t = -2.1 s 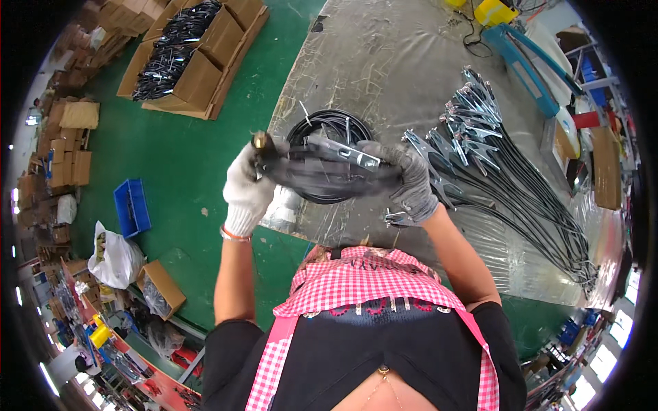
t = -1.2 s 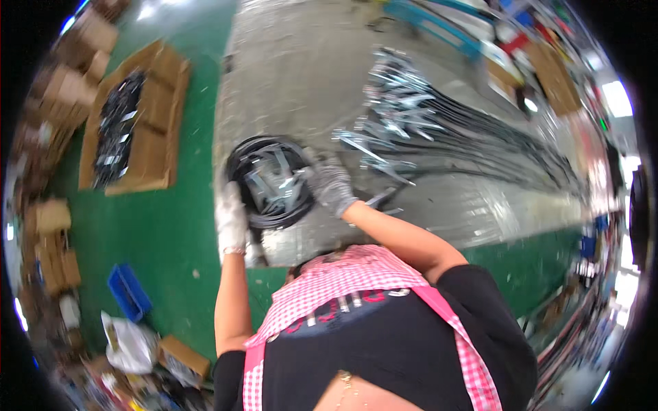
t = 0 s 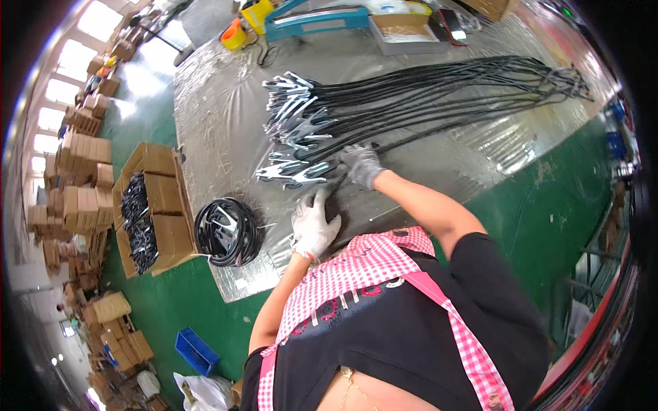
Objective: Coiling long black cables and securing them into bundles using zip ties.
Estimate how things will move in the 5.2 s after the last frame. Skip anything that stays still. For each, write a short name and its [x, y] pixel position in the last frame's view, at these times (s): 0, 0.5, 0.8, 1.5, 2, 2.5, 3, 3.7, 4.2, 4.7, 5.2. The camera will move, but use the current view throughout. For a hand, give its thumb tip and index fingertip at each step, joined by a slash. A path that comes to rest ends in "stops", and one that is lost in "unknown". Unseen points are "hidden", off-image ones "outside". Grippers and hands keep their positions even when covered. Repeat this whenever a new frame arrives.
black cable with metal clamp: [422, 125] [427, 123] [365, 138] [321, 191] [281, 212] [243, 228] [286, 215] [318, 211] [325, 206] [333, 204] [333, 204]
white zip tie: hidden [391, 210] [391, 210] [391, 210] [391, 210] [391, 210] [383, 213] [371, 217] [330, 211] [327, 199] [318, 197]
left hand: [332, 216]/[317, 192] [280, 194]/[284, 192] [216, 188]/[223, 190] [285, 187]/[296, 208] [250, 183]/[269, 192] [200, 219]/[217, 219] [245, 208]/[261, 232] [325, 217]/[329, 233] [323, 218]/[321, 209] [322, 208]/[318, 188] [324, 209]/[320, 187]
right hand: [342, 170]/[343, 160] [365, 158]/[360, 155] [435, 138]/[435, 134] [313, 147]/[293, 137] [334, 183]/[324, 180] [389, 162]/[384, 156] [309, 192]/[297, 177] [383, 215]/[381, 206] [346, 214]/[338, 205] [334, 205]/[326, 182] [328, 199]/[315, 169]

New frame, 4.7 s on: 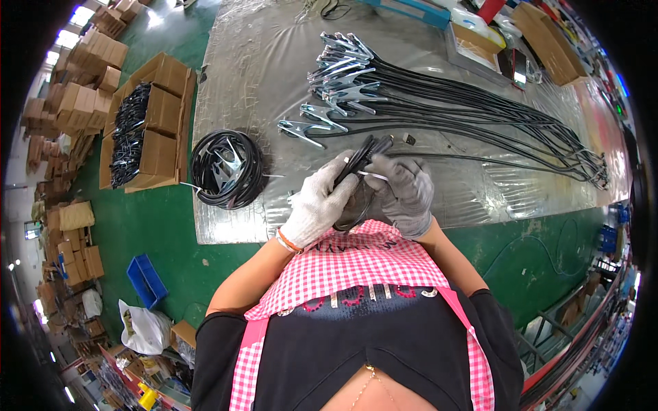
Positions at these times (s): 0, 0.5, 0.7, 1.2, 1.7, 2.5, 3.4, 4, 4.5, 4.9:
black cable with metal clamp: [358, 180] [357, 180] [353, 184] [357, 177] [297, 135] [183, 191] [197, 168] [201, 183] [204, 184] [210, 187]
white zip tie: [370, 175] [356, 167] [355, 166] [357, 168] [277, 190] [214, 249] [210, 175] [210, 175] [210, 175] hidden
left hand: [353, 181]/[353, 158] [355, 182]/[356, 158] [355, 184]/[361, 161] [355, 175]/[352, 151] [247, 157]/[285, 152] [179, 231]/[214, 218] [205, 181]/[198, 174] [215, 200]/[206, 197] [209, 201]/[208, 199] [218, 183]/[206, 171]
right hand: [367, 182]/[372, 157] [361, 173]/[363, 138] [355, 169]/[357, 140] [377, 162]/[375, 170] [352, 204]/[353, 223] [262, 199]/[255, 186] [247, 141]/[248, 125] [237, 176]/[239, 139] [253, 184]/[248, 149] [253, 192]/[247, 160]

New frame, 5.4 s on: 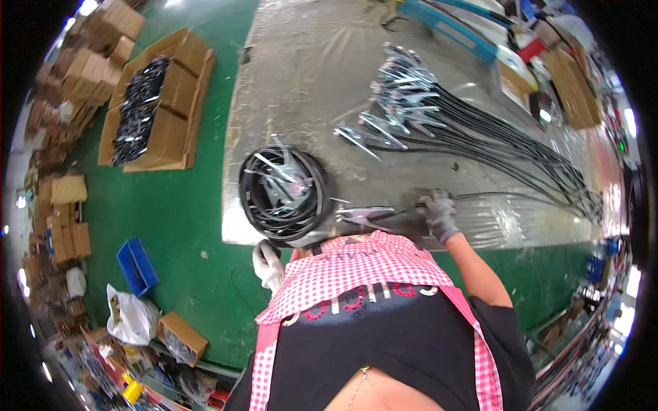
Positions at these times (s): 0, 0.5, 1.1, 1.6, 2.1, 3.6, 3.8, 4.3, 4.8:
black cable with metal clamp: [473, 195] [477, 193] [399, 187] [401, 178] [335, 174] [474, 155] [474, 157] [459, 183] [396, 179]
bunch of white zip ties: hidden hidden hidden hidden hidden [488, 95] [499, 90] [537, 81] [521, 157]
left hand: [263, 244]/[265, 241] [413, 205]/[407, 207] [410, 174]/[407, 175] [444, 183]/[438, 179] [365, 143]/[380, 160] [421, 162]/[421, 179] [426, 163]/[425, 179] [422, 184]/[421, 200] [378, 168]/[374, 181]
right hand: [419, 212]/[422, 198] [435, 194]/[432, 183] [441, 170]/[439, 165] [422, 187]/[418, 172] [463, 208]/[462, 196] [504, 103]/[498, 94] [507, 99]/[505, 94] [531, 91]/[530, 83] [505, 169]/[504, 156]

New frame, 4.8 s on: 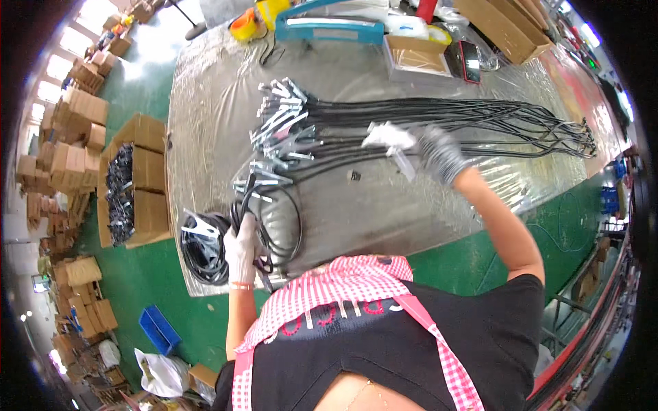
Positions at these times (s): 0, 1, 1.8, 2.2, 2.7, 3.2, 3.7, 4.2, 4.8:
black cable with metal clamp: [266, 221] [252, 241] [249, 245] [235, 253] [240, 254] [241, 249] [201, 233] [208, 276] [193, 272]
bunch of white zip ties: [391, 141] [343, 226] stops
white zip tie: hidden [335, 205] [245, 234] [247, 234] [251, 237] [234, 245] [180, 265] [214, 333] [184, 317]
left hand: [251, 216]/[256, 226] [252, 237]/[259, 247] [254, 253]/[258, 239] [250, 248]/[243, 225] [252, 255]/[250, 233] [236, 243]/[234, 224] [166, 253]/[185, 238] [171, 301]/[202, 284] [184, 277]/[186, 260]
right hand: [418, 154]/[412, 140] [343, 218]/[343, 206] [280, 237]/[271, 230] [251, 246]/[246, 205] [256, 246]/[244, 207] [251, 256]/[261, 250] [264, 257]/[269, 269] [233, 258]/[234, 242] [217, 253]/[224, 254]

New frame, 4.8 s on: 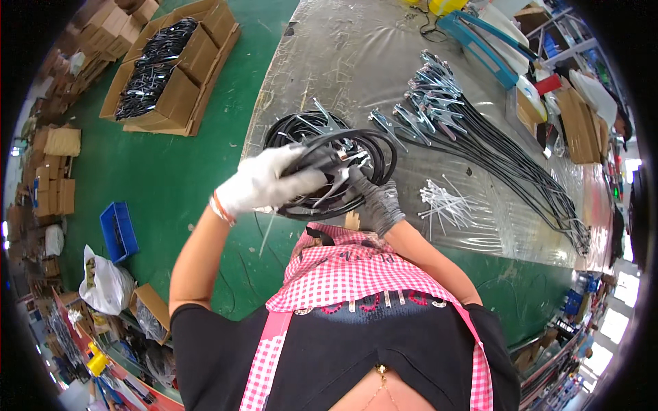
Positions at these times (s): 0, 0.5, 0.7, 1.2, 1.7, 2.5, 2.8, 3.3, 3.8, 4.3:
black cable with metal clamp: [334, 175] [312, 159] stops
black cable with metal clamp: [488, 173] [488, 173] [488, 173] [488, 173] [488, 173] [464, 161] [454, 157] [494, 172] [475, 159] [402, 125]
left hand: [317, 174]/[316, 155] [296, 125]/[293, 112] [302, 122]/[304, 113] [327, 123]/[325, 113] [330, 121]/[323, 110] [477, 139]/[470, 101] [564, 327]/[573, 260] [488, 172]/[469, 161] [489, 136]/[470, 146] [449, 103]/[438, 102]
right hand: [351, 168]/[350, 173] [355, 157]/[376, 145] [337, 156]/[364, 140] [338, 160]/[365, 144] [336, 162]/[361, 149] [410, 158]/[418, 146] [429, 155]/[434, 144] [477, 168]/[484, 160] [469, 172]/[473, 175] [476, 192]/[470, 189]

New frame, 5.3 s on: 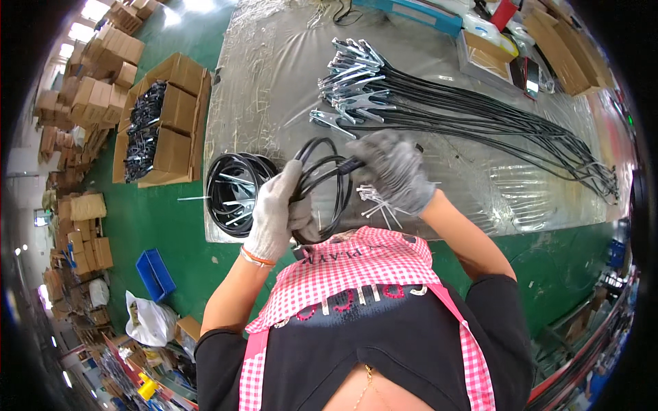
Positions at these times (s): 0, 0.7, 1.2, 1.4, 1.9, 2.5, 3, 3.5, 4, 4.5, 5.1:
black cable with metal clamp: [321, 190] [305, 184] [314, 187] [304, 183] [310, 190] [302, 202] [315, 190] [236, 209] [220, 200] [231, 197] [235, 192]
white zip tie: hidden [382, 168] [312, 185] [321, 186] [327, 176] [323, 186] [319, 199] [287, 170] [234, 141] stops
left hand: [302, 168]/[314, 187] [328, 192]/[328, 211] [328, 213]/[326, 195] [322, 199]/[324, 191] [326, 187]/[328, 175] [331, 186]/[332, 169] [304, 171]/[318, 166] [189, 189]/[201, 169] [204, 196]/[208, 196] [215, 187]/[211, 183] [275, 180]/[267, 159]
right hand: [351, 179]/[342, 156] [394, 173]/[395, 166] [333, 211]/[322, 199] [342, 200]/[339, 179] [339, 190]/[335, 146] [334, 192]/[336, 186] [339, 204]/[338, 210] [295, 174]/[299, 159] [256, 166]/[265, 149] [271, 183]/[276, 155] [373, 144]/[374, 132]

